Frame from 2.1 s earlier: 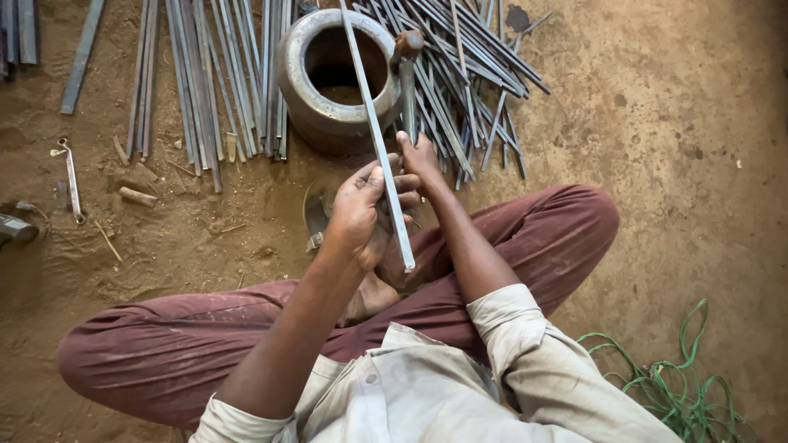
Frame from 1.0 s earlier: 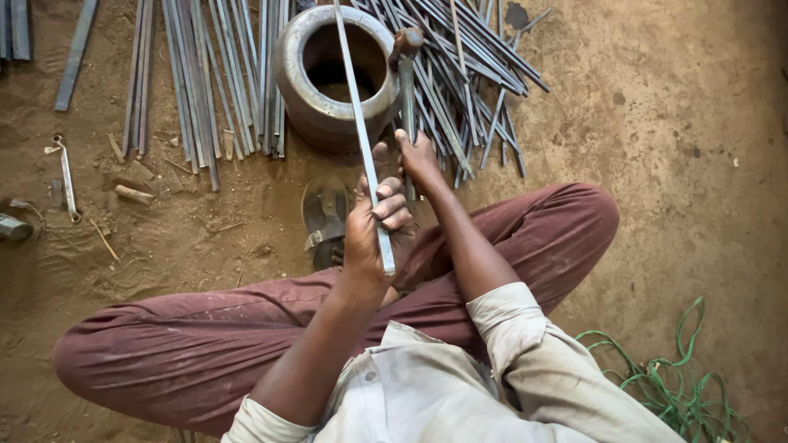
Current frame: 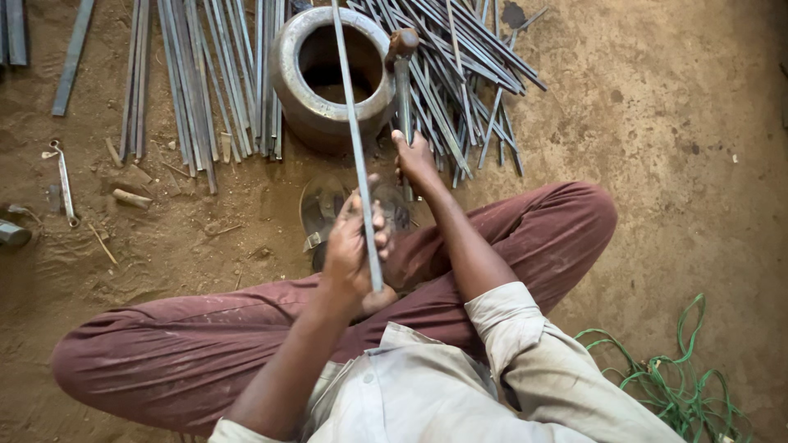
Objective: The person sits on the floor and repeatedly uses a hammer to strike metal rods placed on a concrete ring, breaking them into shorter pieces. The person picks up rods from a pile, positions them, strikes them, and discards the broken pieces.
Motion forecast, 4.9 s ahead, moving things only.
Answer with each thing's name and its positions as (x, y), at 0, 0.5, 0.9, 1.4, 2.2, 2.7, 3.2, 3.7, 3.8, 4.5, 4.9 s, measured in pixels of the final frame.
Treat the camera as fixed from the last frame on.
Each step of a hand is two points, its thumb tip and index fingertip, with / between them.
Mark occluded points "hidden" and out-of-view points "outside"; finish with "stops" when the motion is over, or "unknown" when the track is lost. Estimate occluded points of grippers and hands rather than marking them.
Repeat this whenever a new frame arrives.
hammer with rusty head: (404, 96) (401, 98) (399, 96) (410, 49) (354, 86) (369, 122) (372, 128) (372, 122) (373, 133) (364, 151) (363, 151)
square steel rod: (356, 138) (299, 139) (284, 99) (304, 95) (314, 82) (325, 108) (365, 98) (385, 88) (401, 70) (404, 55) (404, 55)
left hand: (362, 202)/(376, 180) (267, 224)/(279, 221) (221, 202)/(216, 192) (233, 188)/(230, 184) (251, 173)/(249, 169) (299, 182)/(314, 184) (368, 152)/(380, 148) (402, 139)/(406, 136) (426, 121)/(428, 121) (294, 127)/(286, 119) (237, 171)/(227, 167)
right hand: (396, 134)/(400, 144) (392, 134)/(397, 145) (388, 134)/(395, 144) (399, 92)/(397, 89) (363, 128)/(368, 135) (376, 160)/(384, 174) (375, 179)/(372, 182) (360, 188)/(360, 192) (359, 187)/(360, 191) (343, 189)/(352, 199) (340, 186)/(347, 200)

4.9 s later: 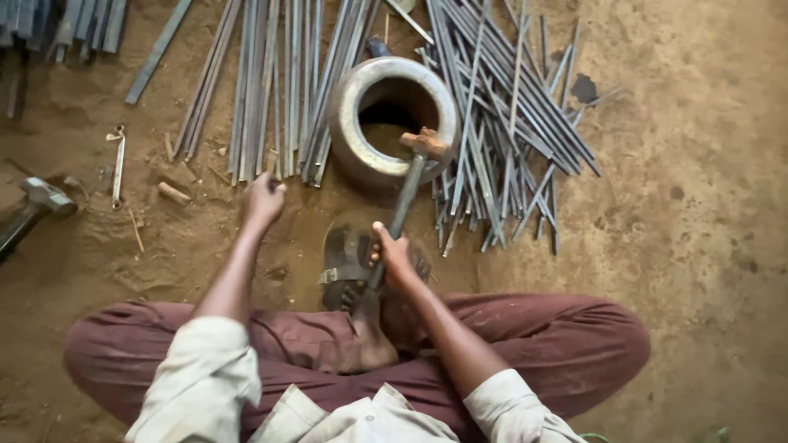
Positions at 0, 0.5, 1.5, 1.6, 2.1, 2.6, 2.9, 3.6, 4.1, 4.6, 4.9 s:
hammer with rusty head: (408, 194) (408, 201) (409, 203) (408, 204) (409, 195) (406, 187) (401, 181) (410, 174) (419, 168) (409, 177) (406, 176)
square steel rod: hidden hidden (339, 59) (338, 61) (343, 33) (382, 86) (355, 119) (344, 157) (351, 154) (362, 115) (325, 144)
left hand: (283, 185)/(275, 179) (316, 155)/(304, 146) (320, 150)/(301, 151) (320, 153)/(298, 153) (308, 106)/(314, 121) (363, 211)/(369, 220) (305, 251)/(308, 260) (279, 228)/(307, 229) (302, 234)/(314, 231) (308, 238)/(303, 232) (214, 232)/(226, 234)
right hand: (376, 223)/(380, 238) (373, 232)/(374, 249) (374, 228)/(372, 244) (373, 230)/(372, 241) (373, 221)/(369, 237) (371, 216)/(370, 233) (373, 214)/(376, 220) (409, 199)/(390, 201) (402, 196)/(399, 197) (390, 199)/(384, 200) (386, 197)/(391, 202)

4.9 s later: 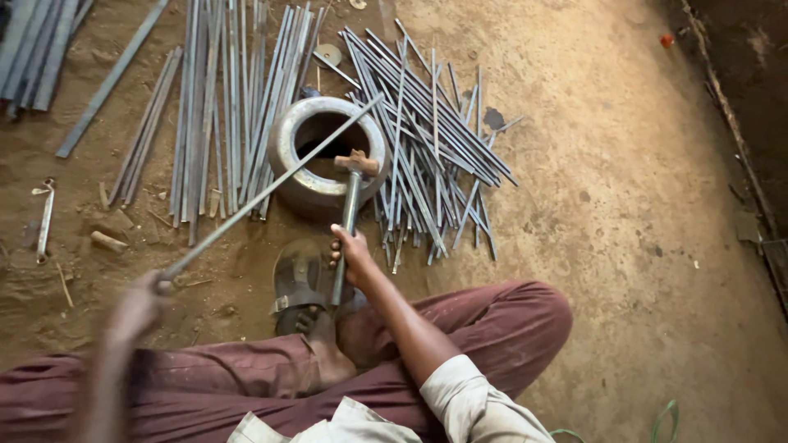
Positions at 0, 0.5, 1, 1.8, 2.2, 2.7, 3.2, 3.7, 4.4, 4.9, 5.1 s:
hammer with rusty head: (351, 207) (403, 159) (515, 112) (396, 197) (405, 202) (405, 199) (403, 201) (404, 202) (386, 171) (430, 153) (372, 182)
square steel rod: (273, 187) (250, 209) (250, 217) (264, 212) (342, 194) (373, 193) (342, 180) (346, 134) (358, 123) (356, 125) (351, 133)
left hand: (164, 280)/(176, 282) (132, 278)/(113, 299) (133, 281)/(115, 307) (151, 283)/(141, 295) (294, 298)/(307, 302) (390, 235)/(396, 241) (366, 240)/(372, 245) (316, 232)/(315, 227) (305, 219)/(304, 220) (316, 212)/(319, 228) (314, 210)/(316, 229)
right hand: (335, 228)/(340, 232) (380, 186)/(386, 193) (472, 103)/(479, 106) (393, 235)/(400, 234) (395, 233)/(402, 236) (398, 237)/(401, 239) (391, 232)/(394, 233) (388, 222)/(396, 223) (374, 209)/(376, 203) (392, 177)/(392, 174) (369, 215)/(376, 213)

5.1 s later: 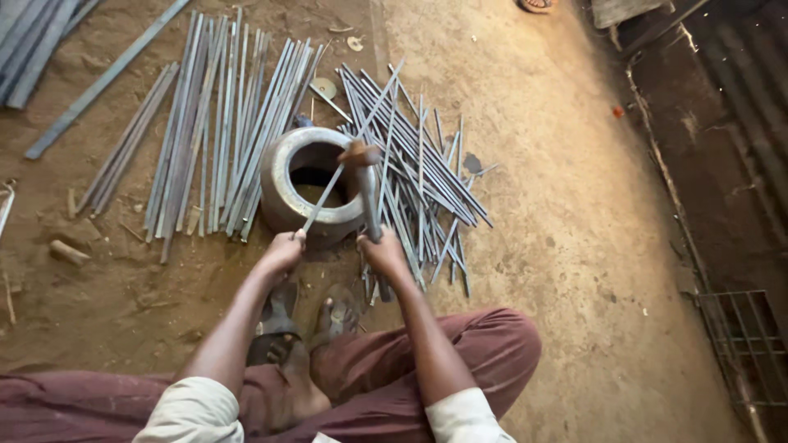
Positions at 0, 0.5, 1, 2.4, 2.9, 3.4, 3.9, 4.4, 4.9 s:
hammer with rusty head: (369, 203) (382, 212) (383, 222) (383, 226) (385, 231) (389, 269) (392, 307) (373, 185) (388, 214)
square steel rod: (348, 155) (350, 153) (352, 206) (355, 210) (360, 220) (392, 248) (403, 223) (403, 204) (393, 196)
left hand: (305, 228)/(305, 248) (321, 223)/(329, 232) (346, 217)/(362, 223) (349, 215)/(366, 214) (365, 219)/(372, 221) (381, 226)/(390, 232) (391, 207)/(399, 210) (401, 213)/(416, 216) (395, 217)/(393, 225)
right hand: (364, 235)/(371, 234) (372, 248)/(379, 248) (368, 252)/(372, 250) (375, 256)/(377, 254) (375, 253)/(375, 252) (393, 253)/(390, 249) (375, 256)/(380, 251) (378, 255)/(382, 243) (370, 252)/(374, 252)

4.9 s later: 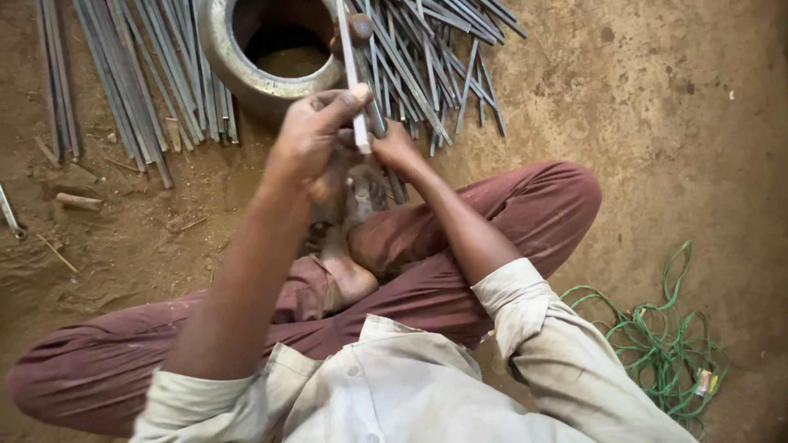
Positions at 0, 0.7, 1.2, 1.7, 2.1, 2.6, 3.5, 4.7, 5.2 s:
hammer with rusty head: (367, 80) (356, 59) (365, 69) (367, 75) (364, 69) (367, 85) (366, 90) stops
square steel rod: (350, 62) (365, 65) (362, 71) (356, 75) (360, 75) (348, 80) (309, 117) (318, 130) (319, 133)
left hand: (360, 95)/(362, 105) (372, 86)/(379, 103) (366, 90)/(373, 109) (364, 101)/(382, 102) (344, 90)/(382, 102) (351, 124)/(363, 129) (304, 210)/(312, 207) (322, 213)/(327, 208) (322, 215)/(324, 206)
right hand: (356, 137)/(363, 134) (359, 143)/(358, 132) (352, 141)/(358, 131) (360, 137)/(362, 133) (372, 122)/(365, 128) (359, 136)/(361, 131) (366, 140)/(369, 136) stops

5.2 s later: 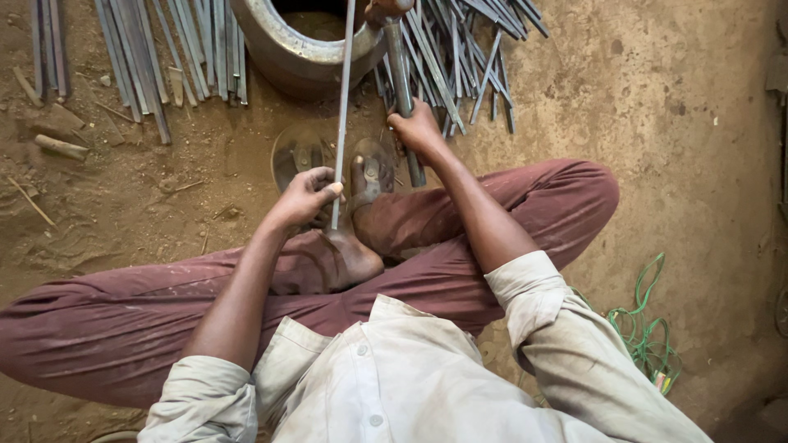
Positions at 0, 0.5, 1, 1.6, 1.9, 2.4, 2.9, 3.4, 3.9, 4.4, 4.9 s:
hammer with rusty head: (398, 69) (397, 69) (397, 70) (399, 74) (398, 72) (391, 68) (392, 65) (399, 59) outside outside (379, 42)
square steel rod: (343, 105) (342, 105) (344, 107) (343, 113) (343, 113) (339, 85) (341, 50) (261, 50) (239, 79) (238, 79) (310, 49)
left hand: (339, 188)/(341, 179) (341, 185)/(346, 181) (341, 187)/(341, 179) (309, 157)/(329, 173) (331, 166)/(337, 181) (342, 154)/(348, 165) (331, 170)/(338, 182) (153, 180)/(151, 207) (113, 207)/(109, 232) (120, 210)/(119, 237) (291, 185)/(298, 188)
right hand: (391, 120)/(394, 115) (391, 120)/(393, 115) (391, 121)/(394, 116) (391, 119)/(393, 115) (391, 120)/(393, 116) (384, 120)/(388, 116) (383, 120)/(386, 119) (381, 102)/(391, 109) outside (419, 11)/(412, 27) (388, 74)/(386, 94)

